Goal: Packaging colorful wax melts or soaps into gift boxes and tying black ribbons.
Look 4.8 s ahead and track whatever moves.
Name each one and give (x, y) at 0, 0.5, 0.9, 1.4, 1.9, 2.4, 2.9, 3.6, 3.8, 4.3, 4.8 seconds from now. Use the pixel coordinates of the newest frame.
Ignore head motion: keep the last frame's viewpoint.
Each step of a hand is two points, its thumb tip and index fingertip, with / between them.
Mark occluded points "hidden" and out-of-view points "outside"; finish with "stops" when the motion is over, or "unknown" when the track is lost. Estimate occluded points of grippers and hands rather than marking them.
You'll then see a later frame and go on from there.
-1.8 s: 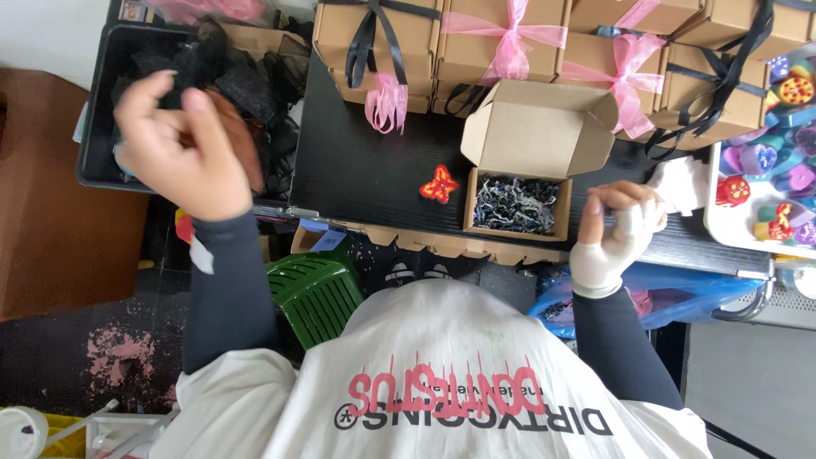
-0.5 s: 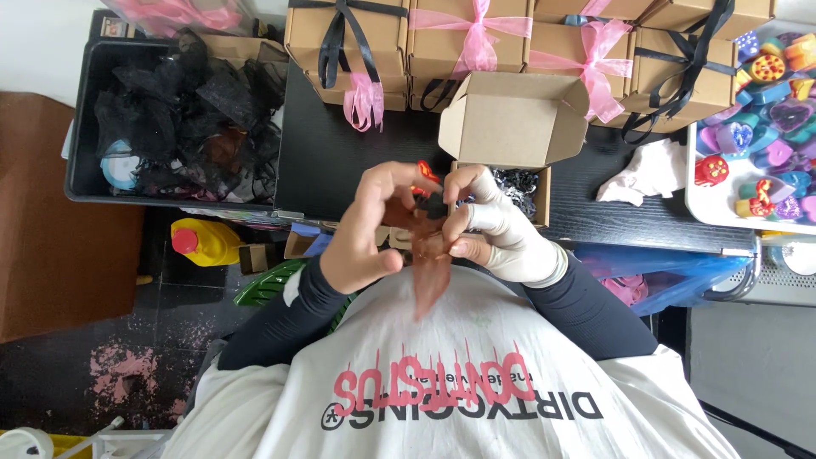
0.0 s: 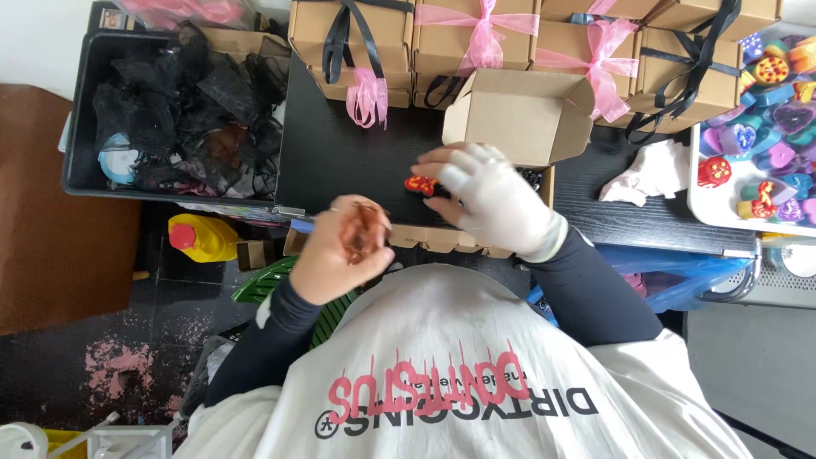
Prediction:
red star-shaped wax melt: (420, 185) (426, 175) (536, 225) (496, 242) (494, 231) (495, 225) (479, 220) (477, 243) (475, 247) (474, 246) (449, 248)
brown organza drawstring pouch: (362, 232) (357, 234) (430, 239) (457, 242) (454, 240) (454, 238) (460, 247) (472, 257) (471, 253) (473, 236) (451, 242)
left hand: (388, 255)/(382, 224) (377, 239)/(365, 209) (430, 258)/(441, 217) (466, 261)/(473, 217) (477, 268)/(473, 214) (479, 260)/(480, 210) (491, 261)/(479, 229) (468, 232)/(486, 209) (464, 228)/(480, 211) (461, 209)/(476, 209) (453, 203)/(473, 220)
right hand: (435, 205)/(419, 167) (428, 193)/(421, 149) (522, 255)/(530, 206) (475, 284)/(505, 219) (480, 272)/(517, 229) (469, 269)/(496, 232) (475, 240)/(488, 227) (507, 213)/(504, 217) (509, 226)/(503, 228) (521, 226)/(515, 225) (469, 255)/(478, 232)

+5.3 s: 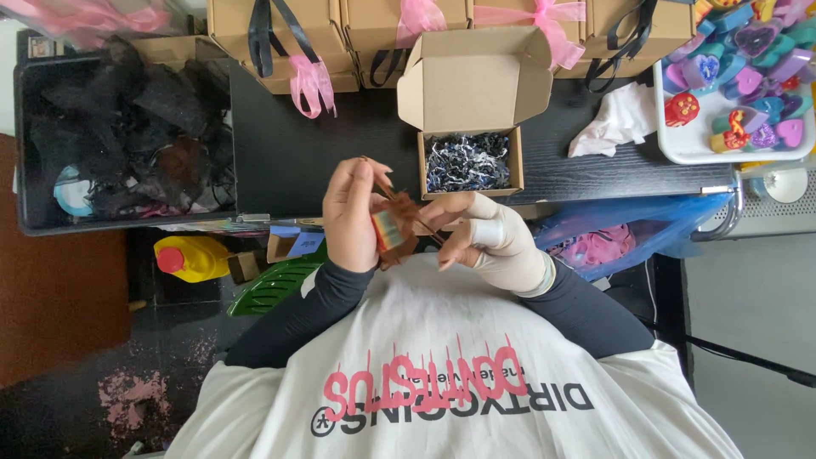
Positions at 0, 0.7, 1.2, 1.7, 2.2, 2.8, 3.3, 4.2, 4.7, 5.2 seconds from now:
red star-shaped wax melt: (389, 229) (371, 175) (363, 169) stops
brown organza drawstring pouch: (396, 228) (376, 174) (368, 172) stops
brown organza drawstring pouch: hidden hidden hidden (313, 167) (369, 220) (433, 282) (410, 295) (415, 292) (421, 289) (408, 261)
purple heart-shaped wax melt: (702, 70) (702, 70) (702, 70) (702, 70) (712, 79) (474, 204) (442, 231) (454, 234) (452, 226) (414, 187)
white wiping cloth: (615, 121) (615, 121) (622, 153) (750, 108) (746, 94) (516, 224) (527, 180) (499, 173) (491, 213) (438, 270)
left hand: (361, 165)/(382, 172) (358, 118)/(353, 129) (364, 111)/(346, 101) (355, 187)/(356, 191) (431, 231)/(432, 225) (457, 219)/(469, 188) (417, 221)/(452, 229) (433, 221)/(452, 228) (434, 217)/(445, 203) (397, 194)/(411, 166)
right hand: (438, 262)/(447, 263) (590, 154)/(610, 134) (593, 160)/(605, 148) (715, 102)/(741, 116) (686, 96)/(726, 106) (463, 226)/(486, 195) (502, 183)/(512, 161) (483, 183)/(481, 165) (464, 225)/(463, 195) (456, 251)/(461, 218)

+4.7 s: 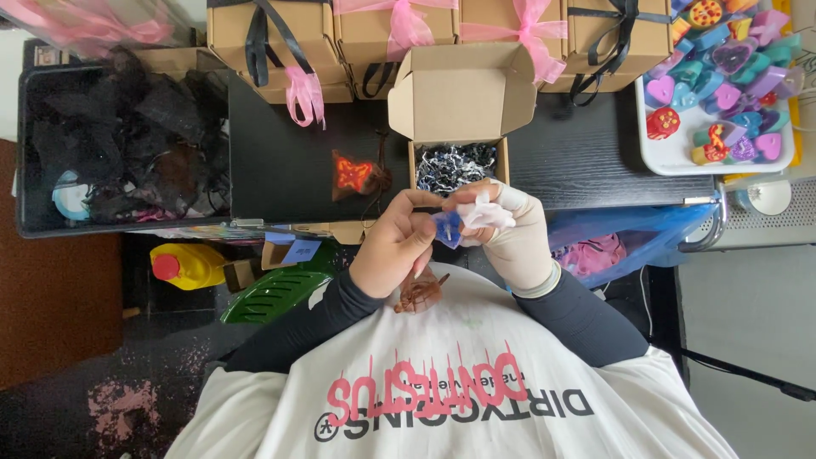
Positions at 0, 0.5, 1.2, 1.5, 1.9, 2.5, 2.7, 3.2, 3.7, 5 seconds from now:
brown organza drawstring pouch: (418, 292) (405, 265) hidden hidden hidden hidden hidden hidden (316, 216) (379, 220)
purple heart-shaped wax melt: (447, 228) (411, 191) (465, 230) (471, 229) (455, 233) (353, 202) (347, 194) (321, 197) (321, 197) (394, 247)
white wiping cloth: (485, 214) (434, 266) (471, 237) (489, 238) (494, 237) (588, 151) (614, 143) stops
left hand: (431, 221)/(442, 208) (395, 199)/(408, 172) (448, 229)/(459, 202) (447, 239)/(464, 203) (461, 257)/(442, 209) (363, 218)/(344, 191) (362, 211)/(341, 183) (359, 234)/(329, 193) (311, 200)/(307, 180) (354, 200)/(367, 185)
right hand: (460, 229)/(459, 200) (452, 254)/(456, 221) (486, 238)/(446, 179) (490, 224)/(442, 201) (475, 231)/(446, 209) (569, 179)/(570, 167) (550, 175)/(581, 146) (581, 174)/(614, 168) (507, 181)/(515, 187) (398, 278)/(397, 221)

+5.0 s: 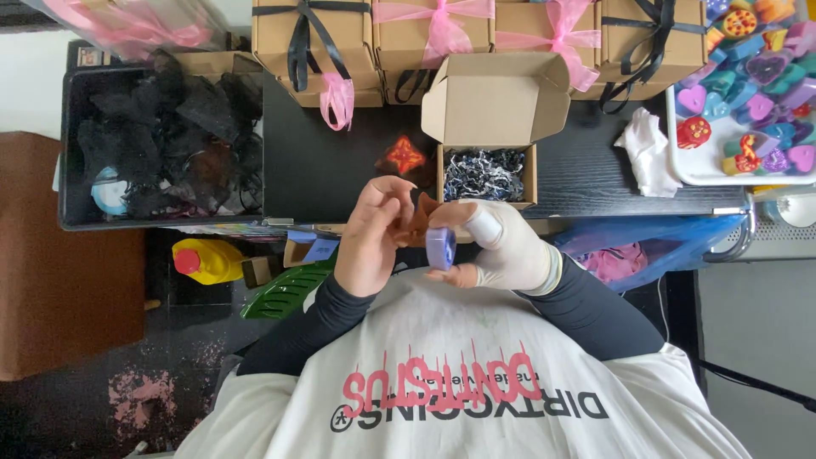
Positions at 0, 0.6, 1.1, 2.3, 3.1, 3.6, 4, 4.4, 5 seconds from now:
brown organza drawstring pouch: (418, 222) (457, 259) (471, 238) (453, 234) (465, 234) (476, 242) (468, 256) (474, 257) (467, 248)
purple heart-shaped wax melt: (440, 249) (499, 243) (510, 245) (495, 224) (481, 213) (512, 196) (500, 206) (506, 212) (478, 224)
left hand: (394, 202)/(407, 188) (446, 245)/(436, 242) (460, 273)/(489, 188) (473, 259)/(469, 214) (494, 237)/(482, 207) (444, 180)/(467, 185) (472, 233)/(470, 220) (454, 198)/(460, 198) (454, 214)/(480, 220)
right hand: (436, 280)/(438, 224) (496, 278)/(483, 225) (496, 282)/(503, 222) (477, 264)/(493, 205) (473, 255)/(472, 186) (524, 208)/(491, 179) (509, 224)/(478, 187) (519, 228)/(481, 195) (484, 254)/(484, 209)

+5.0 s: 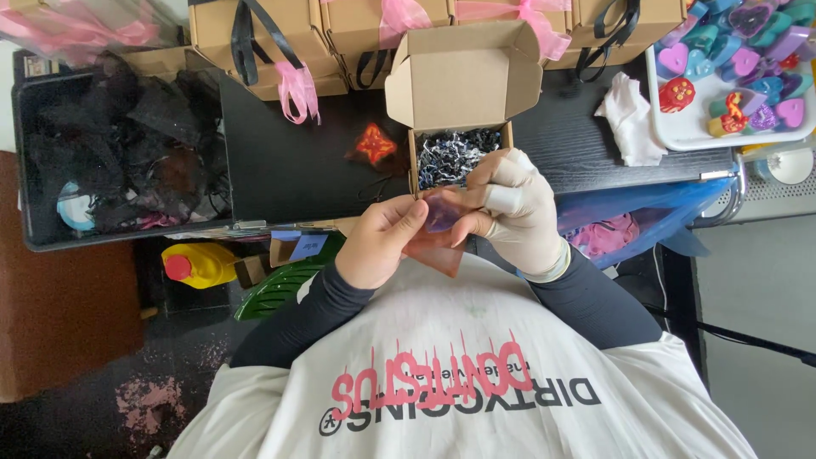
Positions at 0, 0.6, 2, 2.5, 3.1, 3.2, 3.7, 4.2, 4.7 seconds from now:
brown organza drawstring pouch: (436, 238) (443, 236) (403, 218) (402, 217) (405, 222) (412, 224) (423, 220) (432, 218) (463, 188)
purple heart-shaped wax melt: (440, 214) (446, 231) (387, 220) (388, 223) (389, 227) (397, 230) (412, 232) (424, 228) (464, 199)
left hand: (421, 204)/(451, 207) (423, 202)/(427, 207) (366, 173)/(386, 173) (368, 179)/(385, 173) (364, 181)/(383, 175) (375, 178)/(393, 177) (374, 174)/(393, 177) (387, 172)/(402, 176) (426, 175)/(431, 163)
right hand: (452, 243)/(448, 197) (464, 211)/(472, 209) (468, 249)/(493, 237) (454, 269)/(443, 203) (508, 275)/(511, 276) (520, 279)/(493, 268) (521, 262)/(522, 265) (476, 217)/(497, 201) (485, 168)/(528, 148)

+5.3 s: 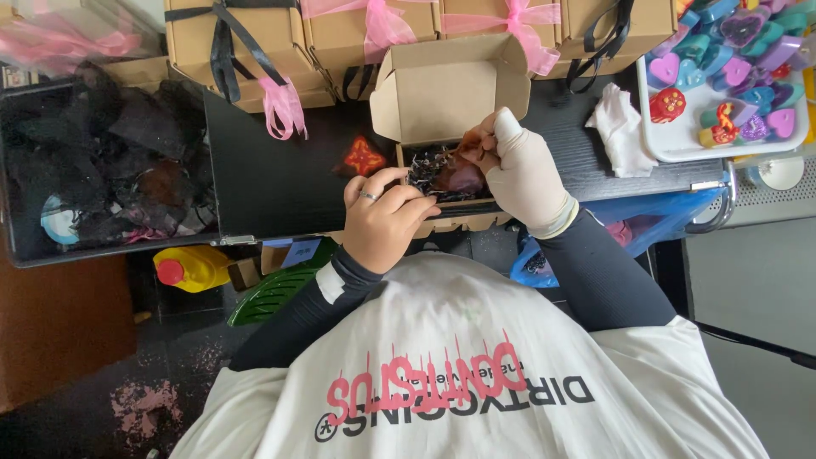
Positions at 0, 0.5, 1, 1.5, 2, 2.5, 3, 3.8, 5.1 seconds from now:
red star-shaped wax melt: (362, 157) (362, 157) (362, 157) (362, 157) (362, 157) (362, 157) (361, 162) (432, 160) (431, 173)
brown organza drawstring pouch: (362, 158) (362, 158) (362, 158) (362, 158) (362, 158) (362, 158) (367, 165) (443, 155) (441, 169)
brown organza drawstring pouch: (462, 170) (467, 172) (476, 163) (481, 169) (478, 166) (461, 177) stops
left hand: (435, 208)/(430, 202) (454, 195)/(457, 182) (457, 180)/(465, 163) (470, 191)/(465, 158) (472, 188)/(469, 157) (371, 178)/(342, 130) (372, 180)/(357, 123) (455, 169)/(422, 142) (440, 198)/(435, 169)
right hand: (484, 149)/(485, 139) (482, 160)/(482, 150) (494, 179)/(496, 164) (498, 168)/(507, 160) (484, 197)/(505, 173) (474, 203)/(501, 180) (463, 213)/(489, 198) (455, 206)/(494, 162) (509, 169)/(526, 146)

